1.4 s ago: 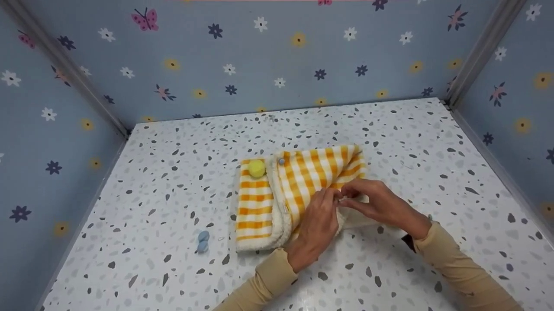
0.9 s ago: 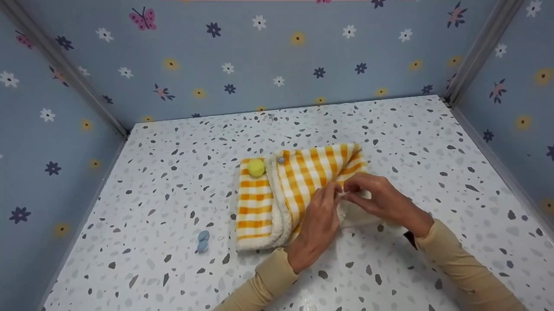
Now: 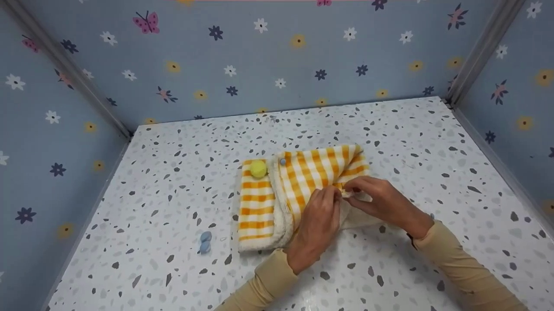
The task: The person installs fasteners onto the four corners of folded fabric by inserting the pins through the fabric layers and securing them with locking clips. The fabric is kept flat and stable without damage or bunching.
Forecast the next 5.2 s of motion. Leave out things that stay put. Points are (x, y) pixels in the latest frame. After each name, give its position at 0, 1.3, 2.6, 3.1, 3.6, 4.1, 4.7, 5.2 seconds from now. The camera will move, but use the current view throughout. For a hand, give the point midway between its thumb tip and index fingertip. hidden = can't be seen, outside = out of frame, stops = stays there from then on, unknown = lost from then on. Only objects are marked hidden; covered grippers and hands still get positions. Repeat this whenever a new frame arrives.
left hand: (334, 193) (283, 190) (220, 202) (212, 217) (210, 222) (211, 213) (230, 189) (241, 184)
right hand: (340, 192) (340, 201) (340, 202) stops

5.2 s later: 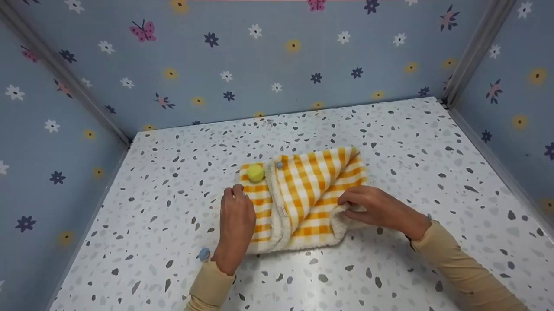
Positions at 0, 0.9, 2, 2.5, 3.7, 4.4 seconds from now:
small blue fastener clip: hidden hidden (313, 191) (323, 195) hidden (343, 200)
left hand: (238, 188) (280, 183) (310, 187) (321, 188) (331, 191) (327, 200)
right hand: (335, 209) (334, 207) (334, 206) (335, 204) (335, 202) (345, 201)

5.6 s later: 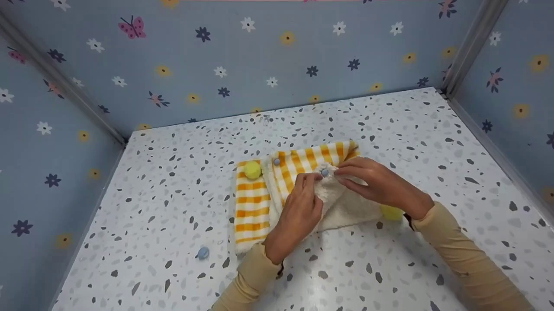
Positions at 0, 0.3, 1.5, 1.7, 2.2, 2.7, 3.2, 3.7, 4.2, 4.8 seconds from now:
small blue fastener clip: (325, 173) (318, 164) (287, 164) stops
left hand: (313, 183) (307, 182) (287, 177) (288, 176) (292, 175) (302, 176) (316, 183) (334, 194) (347, 203) (349, 211)
right hand: (332, 176) (326, 170) (290, 161) (289, 162) (293, 165) (299, 168) (314, 171) (335, 175) (354, 176) (372, 181)

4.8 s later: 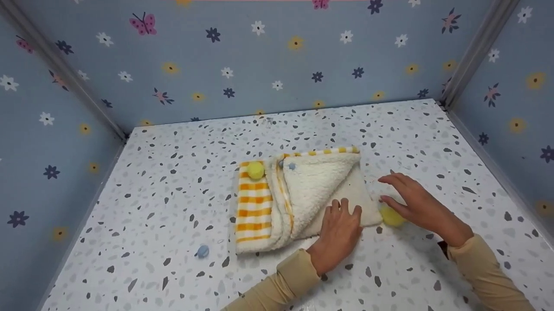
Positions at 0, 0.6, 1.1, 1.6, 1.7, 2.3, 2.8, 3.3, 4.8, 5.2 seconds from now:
small clear-headed fastener pin: hidden hidden hidden hidden (434, 213) hidden hidden hidden (362, 188) (355, 187)
left hand: (350, 215) (345, 211) (350, 210) (345, 193) (343, 190) (343, 190) (346, 189) (342, 187) (336, 175) (334, 174)
right hand: (374, 186) (393, 189) (405, 191) (416, 209) (417, 215) (416, 217) (411, 211) (399, 205) (358, 187) (351, 187)

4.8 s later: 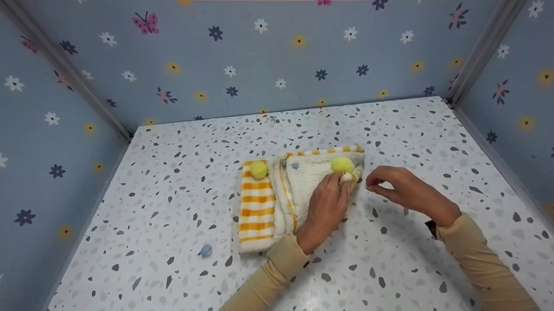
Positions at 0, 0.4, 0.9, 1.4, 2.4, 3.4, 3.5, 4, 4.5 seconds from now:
left hand: (340, 175) (338, 174) (338, 173) (341, 174) (344, 176) (330, 189) (320, 190) (286, 189) (254, 193)
right hand: (362, 187) (355, 187) (350, 191) (347, 184) (345, 178) (348, 182) (348, 183) (350, 188) (351, 189)

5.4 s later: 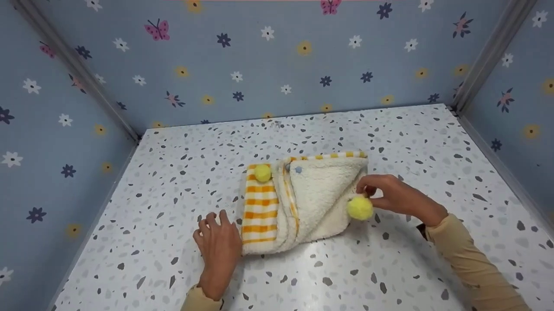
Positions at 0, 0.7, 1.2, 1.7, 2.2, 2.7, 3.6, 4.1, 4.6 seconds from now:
left hand: (222, 215) (218, 235) (213, 233) (220, 214) (227, 205) (250, 195) (283, 182) (300, 179) (317, 179)

